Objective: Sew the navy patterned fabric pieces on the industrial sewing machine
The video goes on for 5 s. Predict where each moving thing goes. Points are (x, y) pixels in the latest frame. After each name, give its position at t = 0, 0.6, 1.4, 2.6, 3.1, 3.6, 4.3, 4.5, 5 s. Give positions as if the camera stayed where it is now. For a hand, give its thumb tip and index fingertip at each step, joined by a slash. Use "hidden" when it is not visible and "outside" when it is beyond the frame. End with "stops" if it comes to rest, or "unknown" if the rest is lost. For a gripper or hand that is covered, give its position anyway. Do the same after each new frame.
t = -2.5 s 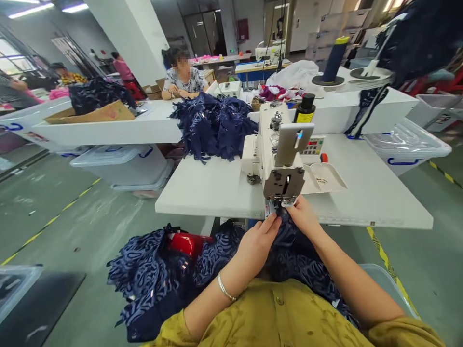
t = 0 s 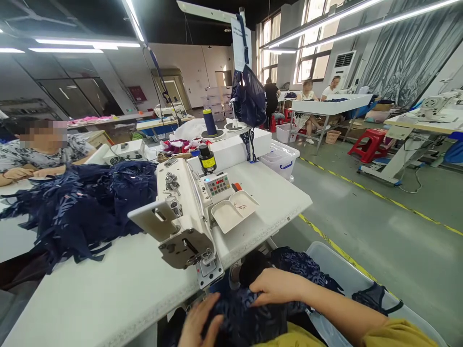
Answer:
navy patterned bra piece: (242, 316) (256, 321) (224, 311) (230, 321) outside outside hidden hidden hidden
navy patterned bra piece: hidden hidden hidden hidden hidden (276, 285) (248, 321) (243, 316) (228, 312)
left hand: (229, 316)/(227, 296) (240, 305)/(250, 304) (210, 302)/(218, 279) (226, 309)/(218, 281) outside/(159, 344) outside (236, 298)/(241, 288) (236, 299)/(243, 295) (214, 298)/(221, 279)
right hand: (249, 306)/(258, 301) (242, 290)/(247, 300) (212, 256)/(211, 246) (228, 294)/(235, 295) (235, 310)/(229, 313) (249, 312)/(256, 310) (254, 289)/(253, 310) (236, 270)/(228, 275) (214, 254)/(214, 254)

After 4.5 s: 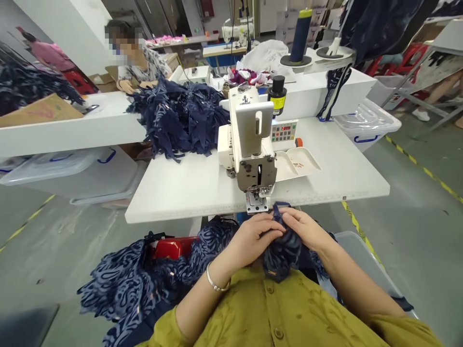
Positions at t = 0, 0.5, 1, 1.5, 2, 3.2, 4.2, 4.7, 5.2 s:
navy patterned bra piece: (282, 247) (267, 237) (267, 231) (269, 227) (267, 231) (270, 256) (266, 234) (264, 234) (279, 240)
left hand: (280, 233)/(285, 233) (258, 223)/(266, 213) (248, 224)/(258, 207) (251, 223)/(258, 207) (264, 222)/(259, 207) (270, 244)/(271, 236) (255, 221)/(262, 207) (257, 221)/(263, 207) (247, 250)/(240, 230)
right hand: (286, 213)/(272, 214) (265, 192)/(263, 193) (257, 186)/(253, 175) (256, 186)/(254, 179) (267, 189)/(267, 183) (284, 227)/(288, 233) (260, 189)/(255, 176) (271, 195)/(269, 189) (298, 237)/(284, 243)

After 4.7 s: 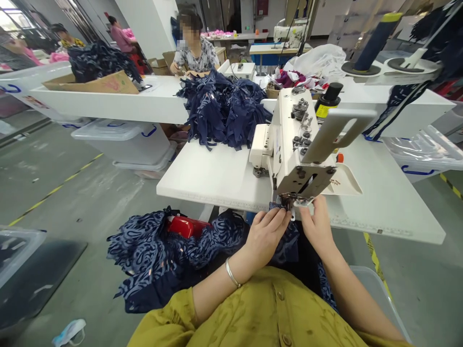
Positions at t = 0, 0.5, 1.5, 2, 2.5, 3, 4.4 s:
navy patterned bra piece: (287, 241) (298, 252) (227, 233) hidden hidden hidden hidden
stack of navy patterned bra pieces: (223, 235) (223, 235) (228, 236) (223, 230) (42, 216) (164, 264) (167, 240)
left hand: (282, 226)/(291, 214) (260, 251)/(258, 229) (212, 254)/(215, 239) (192, 246)/(194, 231) outside (161, 266)/(151, 259) (211, 230)/(202, 223)
right hand: (303, 204)/(300, 197) (321, 256)/(302, 257) (242, 255)/(233, 234) (234, 247)/(236, 223) (248, 246)/(248, 237) (252, 260)/(249, 260) (324, 301)/(332, 298)

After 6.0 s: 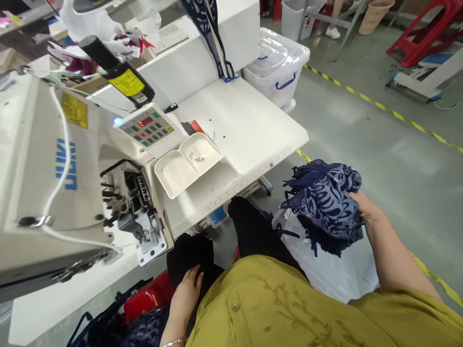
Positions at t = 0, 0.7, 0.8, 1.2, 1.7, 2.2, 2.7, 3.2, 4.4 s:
bundle of navy patterned bra pieces: (326, 202) (248, 235) (250, 234) (246, 235) (240, 239) (256, 241) stops
navy patterned bra piece with strap: hidden hidden hidden hidden (223, 248) (210, 285) outside (175, 310) (182, 279)
left hand: (200, 273)/(201, 266) (193, 282)/(198, 272) (197, 278)/(202, 269) (227, 258)/(219, 240) (206, 259)/(198, 240) (196, 308)/(193, 270) outside (165, 296)/(172, 286) (159, 284)/(166, 249)
right hand: (338, 191)/(334, 192) (219, 235)/(218, 226) (217, 234)/(214, 220) (226, 251)/(226, 254) (227, 238)/(230, 235) (192, 267)/(190, 265) (141, 315)/(166, 290) (150, 262)/(157, 241) (138, 232)/(135, 215)

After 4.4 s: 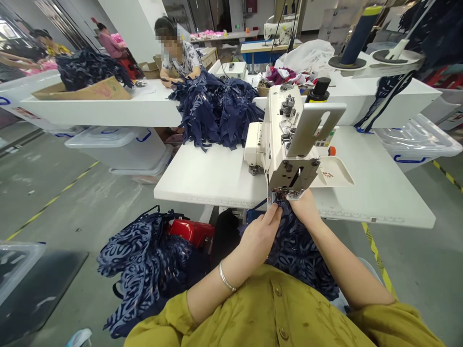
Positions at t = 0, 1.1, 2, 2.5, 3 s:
navy patterned bra piece with strap: (288, 236) (291, 239) (303, 260) (310, 264) (288, 259)
left hand: (265, 226)/(280, 210) (270, 226)/(284, 211) (290, 245)/(293, 237) (297, 236)/(295, 234) (295, 232)/(291, 242)
right hand: (284, 188)/(283, 177) (290, 217)/(284, 214) (288, 237)/(283, 239) (361, 217)/(348, 216) (311, 210)/(288, 210)

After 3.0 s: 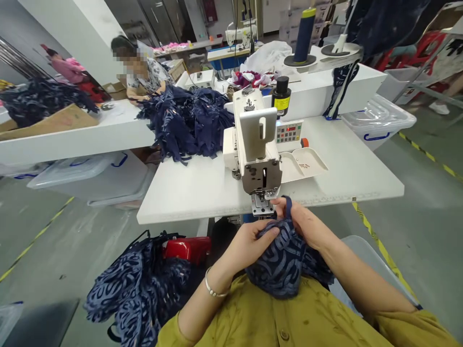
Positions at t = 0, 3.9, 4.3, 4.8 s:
navy patterned bra piece with strap: (277, 258) hidden (223, 237) (223, 237)
navy patterned bra piece with strap: hidden (288, 241) (282, 247) (256, 246)
right hand: (289, 205)/(271, 209) (282, 245)/(281, 246) (290, 230)/(287, 232) (284, 227)/(279, 220)

